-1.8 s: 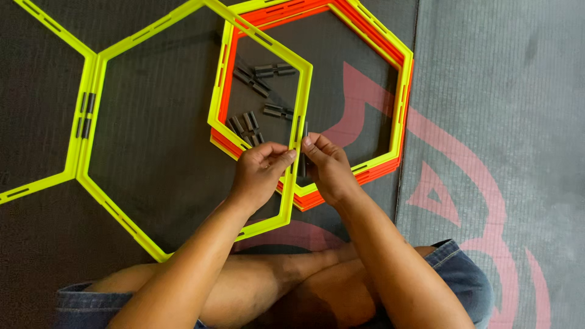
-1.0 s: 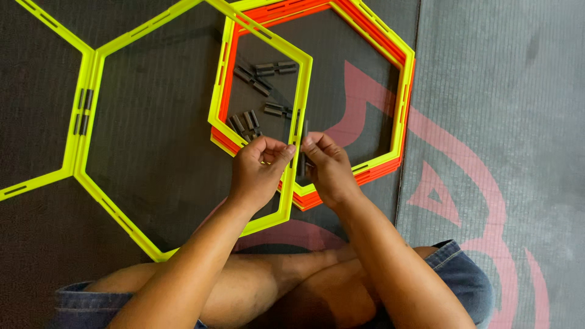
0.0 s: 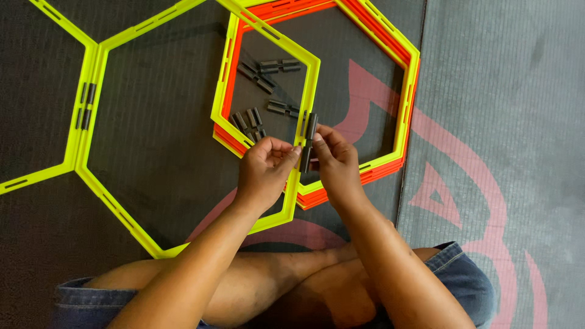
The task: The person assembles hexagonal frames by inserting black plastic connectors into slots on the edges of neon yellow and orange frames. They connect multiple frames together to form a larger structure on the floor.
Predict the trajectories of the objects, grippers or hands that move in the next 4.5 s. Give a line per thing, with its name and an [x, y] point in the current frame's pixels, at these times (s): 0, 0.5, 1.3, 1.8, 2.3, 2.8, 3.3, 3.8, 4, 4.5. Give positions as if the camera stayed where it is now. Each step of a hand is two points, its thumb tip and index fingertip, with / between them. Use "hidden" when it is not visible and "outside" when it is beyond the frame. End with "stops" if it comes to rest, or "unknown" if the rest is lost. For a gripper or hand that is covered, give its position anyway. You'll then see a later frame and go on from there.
neon yellow hexagonal frame: [197, 123] [198, 125] [202, 130] [200, 134] [197, 140] [197, 130] [201, 123] [201, 125] [199, 127] [194, 133]
black plastic connector: [309, 143] [308, 144] [317, 156] [312, 165] [307, 173] [309, 162] [308, 153] [310, 153] [308, 154] [303, 160]
left hand: [299, 151]/[293, 150] [307, 155]/[297, 150] [317, 164]/[315, 172] [317, 172]/[311, 178] [306, 183]/[299, 185] [300, 170]/[300, 174] [303, 161]/[302, 166] [309, 173]/[303, 170] [305, 176]/[300, 172] [299, 176]/[299, 172]
right hand: [314, 137]/[306, 129] [316, 134]/[309, 133] [312, 132]/[309, 141] [310, 142]/[308, 151] [301, 152]/[300, 158] [306, 137]/[305, 146] [296, 151]/[297, 158] [299, 157]/[299, 162] [296, 161]/[297, 168] [292, 161]/[293, 166]

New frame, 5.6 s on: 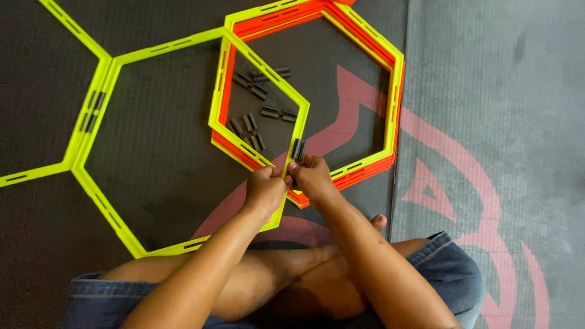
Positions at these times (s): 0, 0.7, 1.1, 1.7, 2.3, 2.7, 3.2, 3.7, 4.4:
neon yellow hexagonal frame: [189, 141] [195, 144] [197, 142] [191, 143] [189, 147] [187, 146] [197, 130] [247, 136] [297, 152]
neon yellow hexagonal frame: [20, 84] [20, 84] [20, 84] [20, 84] [20, 84] [20, 84] [20, 84] [65, 88] [156, 93]
black plastic connector: [295, 163] [302, 167] [302, 167] [294, 172] [293, 177] [289, 175] [296, 156] [330, 149] [336, 159]
left hand: [289, 179]/[288, 179] [294, 181]/[291, 181] [301, 172]/[295, 181] [291, 176]/[287, 183] [286, 185]/[285, 188] [284, 179]/[282, 183] [289, 160]/[290, 165] [321, 156]/[325, 161] [340, 192]/[336, 178]
right hand: [289, 161]/[289, 164] [298, 144]/[297, 154] [298, 144]/[298, 154] [291, 149]/[293, 155] [292, 155]/[293, 159] [287, 156]/[288, 162] [292, 141]/[294, 147] [347, 127]/[321, 122] [354, 146]/[321, 132]

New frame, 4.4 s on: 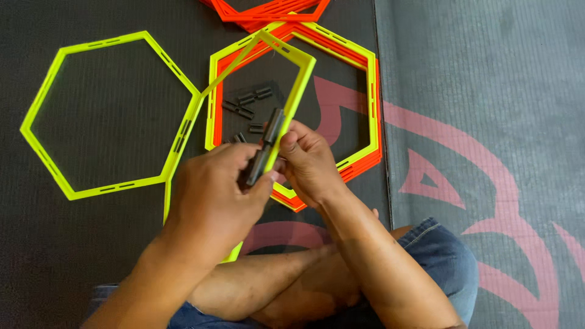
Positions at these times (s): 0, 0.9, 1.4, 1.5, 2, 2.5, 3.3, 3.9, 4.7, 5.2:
neon yellow hexagonal frame: [236, 146] [204, 160] [211, 159] [213, 160] [214, 165] [164, 168] [132, 179] [159, 174] [158, 186] [159, 189]
neon yellow hexagonal frame: [110, 115] [120, 113] [126, 112] [128, 112] [129, 111] [135, 120] [82, 105] [95, 103] stops
black plastic connector: [264, 146] [197, 139] [207, 148] [210, 151] [215, 156] [119, 149] [249, 140] [274, 131] [275, 150] [276, 157]
left hand: [273, 174]/[269, 162] [196, 173]/[189, 150] [199, 181]/[197, 159] [203, 179]/[199, 157] [206, 179]/[209, 155] [113, 182]/[115, 149] [206, 159]/[232, 154] [247, 153]/[230, 142] [253, 151]/[257, 157] [262, 143]/[262, 162]
right hand: [287, 135]/[267, 130] [216, 159]/[211, 132] [214, 164]/[214, 132] [215, 165]/[215, 135] [218, 159]/[203, 128] [219, 167]/[236, 160] [289, 158]/[274, 141] [295, 142]/[291, 134] [306, 157]/[279, 140] [298, 171]/[284, 149]

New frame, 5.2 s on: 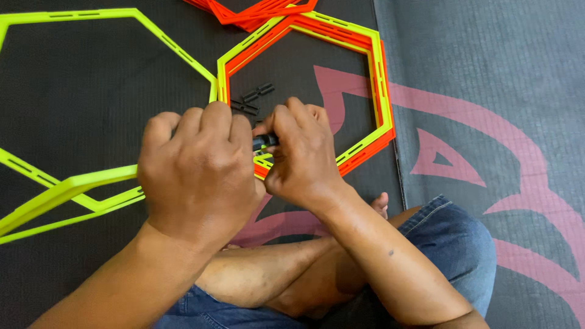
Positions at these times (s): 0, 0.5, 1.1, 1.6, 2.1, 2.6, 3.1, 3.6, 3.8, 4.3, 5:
neon yellow hexagonal frame: [142, 178] [131, 187] [137, 189] [141, 199] [147, 183] [154, 198] [158, 198] [173, 206] [173, 207] [175, 225] [166, 232]
neon yellow hexagonal frame: [99, 108] [96, 121] [100, 119] [107, 128] [131, 148] [118, 153] [110, 157] [108, 159] [109, 166] stops
black plastic connector: [253, 143] [241, 142] [248, 144] [249, 153] [179, 139] [176, 145] [166, 168] [194, 174] [194, 177] [211, 200] [200, 204]
left hand: [233, 128]/[236, 147] [200, 159]/[206, 162] [247, 167]/[219, 155] [225, 164]/[228, 164] [179, 158]/[155, 155] [170, 159]/[129, 183] [163, 185]/[160, 188] [169, 212]/[182, 168] [172, 215]/[181, 178] [186, 226]/[187, 204] [150, 225]/[154, 243]
right hand: [281, 156]/[261, 134] [260, 141]/[246, 124] [288, 159]/[257, 139] [279, 171]/[261, 143] [258, 160]/[249, 135] [260, 145]/[269, 150] [259, 147]/[265, 148] [261, 148]/[261, 146] [258, 150]/[253, 131] [243, 183]/[210, 167] [228, 198]/[209, 188]

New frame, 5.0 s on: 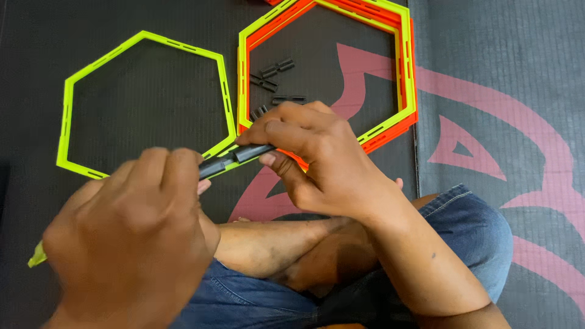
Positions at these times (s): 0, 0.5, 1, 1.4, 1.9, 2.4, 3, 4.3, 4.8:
neon yellow hexagonal frame: [197, 183] [201, 188] [205, 185] [205, 190] [209, 189] [206, 189] [203, 188] [199, 195] [200, 211]
neon yellow hexagonal frame: [146, 113] [141, 113] [144, 113] [147, 117] [145, 123] [152, 124] [151, 130] [134, 134] [117, 145]
black plastic connector: [229, 159] [233, 178] [237, 178] [223, 192] [237, 188] [232, 196] [223, 196] [214, 190] [198, 238]
left hand: [179, 176]/[183, 194] [215, 201]/[201, 180] [220, 197]/[189, 203] [215, 215]/[177, 216] [234, 212]/[198, 217] [231, 221]/[189, 228] [229, 223]/[190, 217] [183, 223]/[162, 193] [206, 257]/[187, 243]
right hand: [259, 154]/[241, 142] [281, 168]/[238, 153] [284, 176]/[245, 160] [280, 178]/[232, 165] [282, 182]/[242, 166] [279, 184]/[244, 180] [287, 170]/[228, 156] [276, 152]/[241, 156] [210, 237]/[192, 213]

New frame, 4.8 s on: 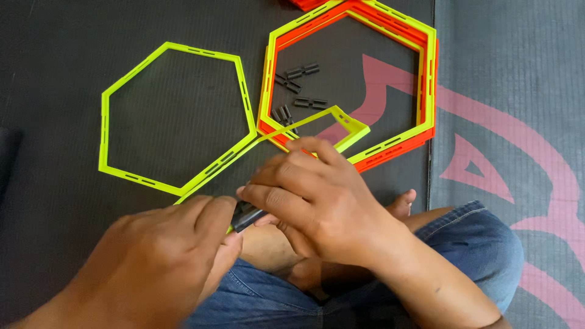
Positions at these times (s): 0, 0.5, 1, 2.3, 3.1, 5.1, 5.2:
neon yellow hexagonal frame: [242, 192] [246, 192] [250, 193] [245, 185] [235, 194] [199, 93] [209, 95]
neon yellow hexagonal frame: [176, 119] [181, 119] [184, 118] [202, 121] [194, 123] [279, 111] [289, 115]
black plastic connector: [238, 218] [250, 217] [263, 221] [256, 186] [215, 227] hidden hidden
left hand: [235, 240]/[220, 224] [243, 238]/[232, 211] [259, 239]/[246, 227] [247, 215]/[227, 182] [222, 259]/[186, 246] outside outside
right hand: [264, 213]/[241, 191] [285, 232]/[235, 180] [283, 213]/[267, 195] [275, 199]/[269, 157] [258, 219]/[243, 184] [349, 107]/[368, 84] [354, 105]/[374, 85]

